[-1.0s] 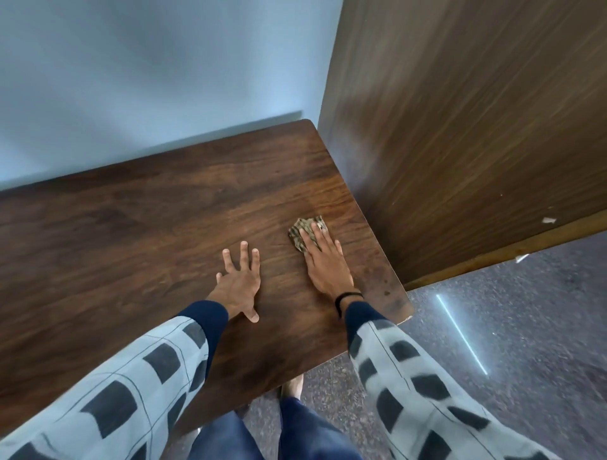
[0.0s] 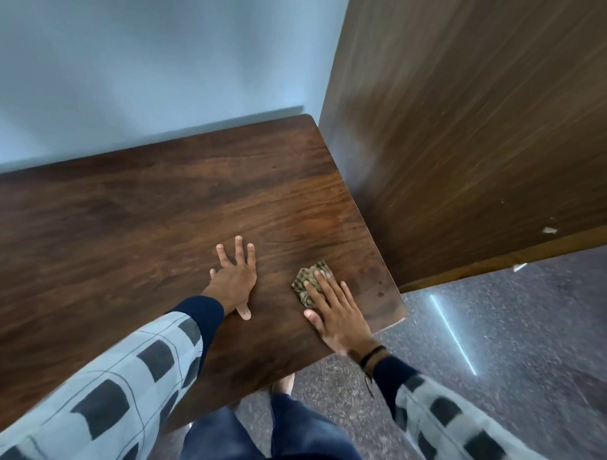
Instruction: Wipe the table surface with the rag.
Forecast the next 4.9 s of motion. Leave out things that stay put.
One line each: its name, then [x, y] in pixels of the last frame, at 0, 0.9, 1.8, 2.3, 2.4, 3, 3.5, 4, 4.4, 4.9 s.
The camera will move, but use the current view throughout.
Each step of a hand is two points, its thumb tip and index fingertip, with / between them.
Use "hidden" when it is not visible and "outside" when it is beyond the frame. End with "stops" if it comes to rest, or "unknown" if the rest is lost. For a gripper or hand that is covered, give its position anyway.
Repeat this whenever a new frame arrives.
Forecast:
green checkered rag: [313, 284] [338, 305] [346, 277] [341, 228] [334, 210] [357, 227] [400, 298] [316, 322] [371, 294] [222, 361]
right hand: [310, 309]/[310, 280] [333, 329]/[336, 302] [336, 297]/[345, 273] [326, 243]/[338, 225] [324, 225]/[331, 204] [344, 245]/[359, 224] [382, 312]/[405, 298] [301, 345]/[314, 320] [357, 309]/[370, 290] [214, 397]/[213, 364]

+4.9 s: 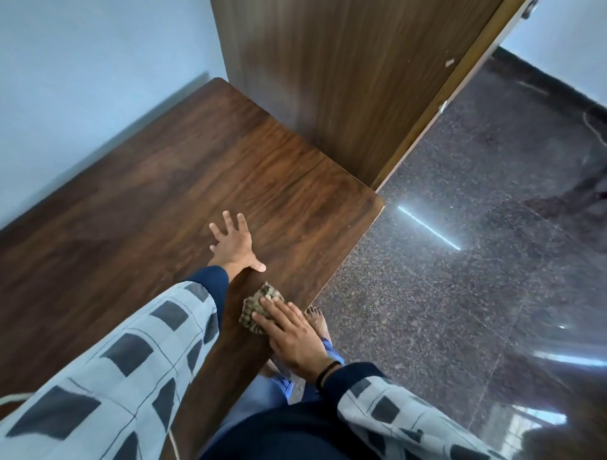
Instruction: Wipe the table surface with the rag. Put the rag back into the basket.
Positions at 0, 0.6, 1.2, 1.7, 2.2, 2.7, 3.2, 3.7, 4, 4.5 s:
green checkered rag: [262, 308] [358, 200] [293, 289] [268, 241] [221, 377] outside hidden hidden outside outside
left hand: [265, 273]/[238, 217] [264, 272]/[238, 218] [261, 258]/[234, 217] [236, 230]/[234, 224] [209, 380]/[205, 365] outside unknown
right hand: [272, 337]/[256, 313] [359, 217]/[358, 195] [303, 315]/[287, 291] [274, 234]/[259, 234] [224, 376]/[219, 364] outside unknown

